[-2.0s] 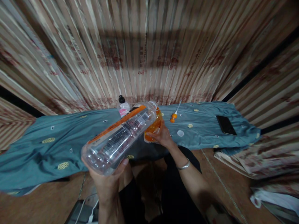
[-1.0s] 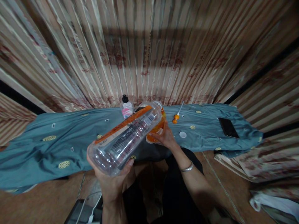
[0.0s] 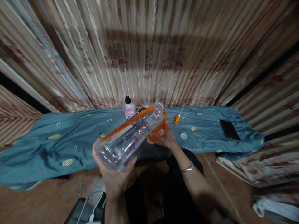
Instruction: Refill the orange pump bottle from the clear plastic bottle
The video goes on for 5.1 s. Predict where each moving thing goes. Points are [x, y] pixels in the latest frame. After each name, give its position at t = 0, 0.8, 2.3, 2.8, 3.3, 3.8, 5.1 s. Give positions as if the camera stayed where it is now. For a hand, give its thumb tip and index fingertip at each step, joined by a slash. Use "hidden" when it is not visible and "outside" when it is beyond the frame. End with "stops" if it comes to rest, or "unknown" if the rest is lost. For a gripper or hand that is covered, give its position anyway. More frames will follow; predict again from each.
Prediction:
left hand: [137, 156]/[100, 140] [136, 155]/[102, 141] [138, 158]/[101, 138] [137, 161]/[102, 139] [134, 160]/[103, 142] [135, 160]/[104, 141] [136, 159]/[106, 142]

